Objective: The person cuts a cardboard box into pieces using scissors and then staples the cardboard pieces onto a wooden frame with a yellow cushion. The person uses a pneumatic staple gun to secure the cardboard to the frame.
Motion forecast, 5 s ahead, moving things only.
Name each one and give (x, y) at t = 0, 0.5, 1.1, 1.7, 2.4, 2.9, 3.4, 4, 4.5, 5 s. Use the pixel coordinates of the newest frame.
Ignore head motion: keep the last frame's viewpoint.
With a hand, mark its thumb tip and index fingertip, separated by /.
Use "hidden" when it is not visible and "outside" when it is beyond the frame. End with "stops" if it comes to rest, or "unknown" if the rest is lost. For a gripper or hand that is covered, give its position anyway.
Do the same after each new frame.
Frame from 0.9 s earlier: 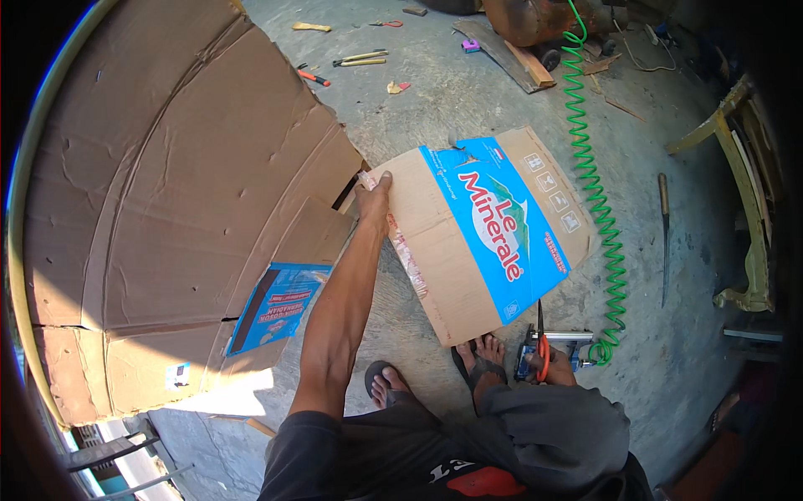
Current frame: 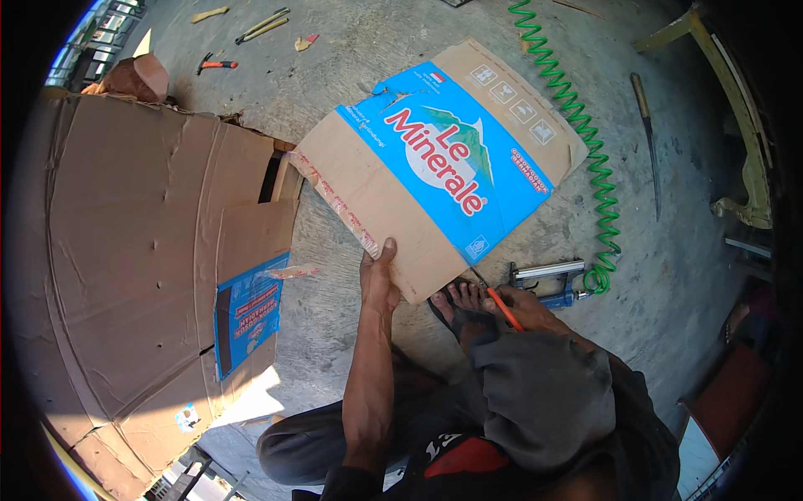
blue printed Le Minerale cardboard sheet: (442, 169) (439, 168) (464, 184) (454, 184) (454, 189) (453, 190) (462, 188) (470, 187) (483, 182) (493, 185)
orange-handled scissors: (494, 297) (488, 295) (477, 288) (471, 288) (459, 273) (454, 261) (444, 236) (435, 215) (426, 193) (421, 180)
left hand: (394, 239)/(389, 229) (391, 242)/(384, 230) (401, 258)/(397, 245) (392, 255)/(386, 241) (393, 262)/(388, 249) (394, 266)/(394, 254) (394, 274)/(396, 262) (397, 280)/(405, 273) (391, 287)/(399, 280) (404, 295)/(411, 286)
right hand: (487, 304)/(491, 299) (482, 305)/(481, 300) (465, 294)/(471, 308) (472, 289)/(465, 312) (451, 274)/(458, 298) (447, 265)/(450, 284) (435, 241)/(440, 262) (430, 210)/(434, 240) (415, 194)/(430, 227) (417, 175)/(401, 207)

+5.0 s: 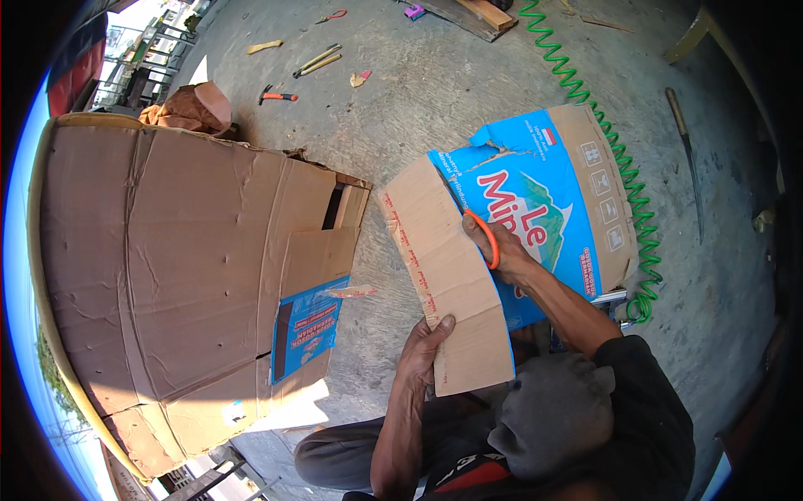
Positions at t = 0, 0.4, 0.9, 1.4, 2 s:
blue printed Le Minerale cardboard sheet: (537, 219) (545, 221) (526, 225) (688, 115) (717, 140)
plain brown cardboard strip: (449, 276) (447, 282) (332, 262) (307, 240) (306, 209)
orange-handled scissors: (470, 215) (469, 192) (593, 166) (757, 191) (674, 267)
left hand: (452, 320)/(460, 313) (442, 330)/(442, 313) (388, 306)/(382, 297) (354, 244)/(353, 248) (345, 227)/(344, 236)
right hand: (467, 210)/(455, 239) (464, 196)/(463, 221) (584, 178)/(610, 174) (749, 182)/(756, 193) (599, 321)/(592, 298)

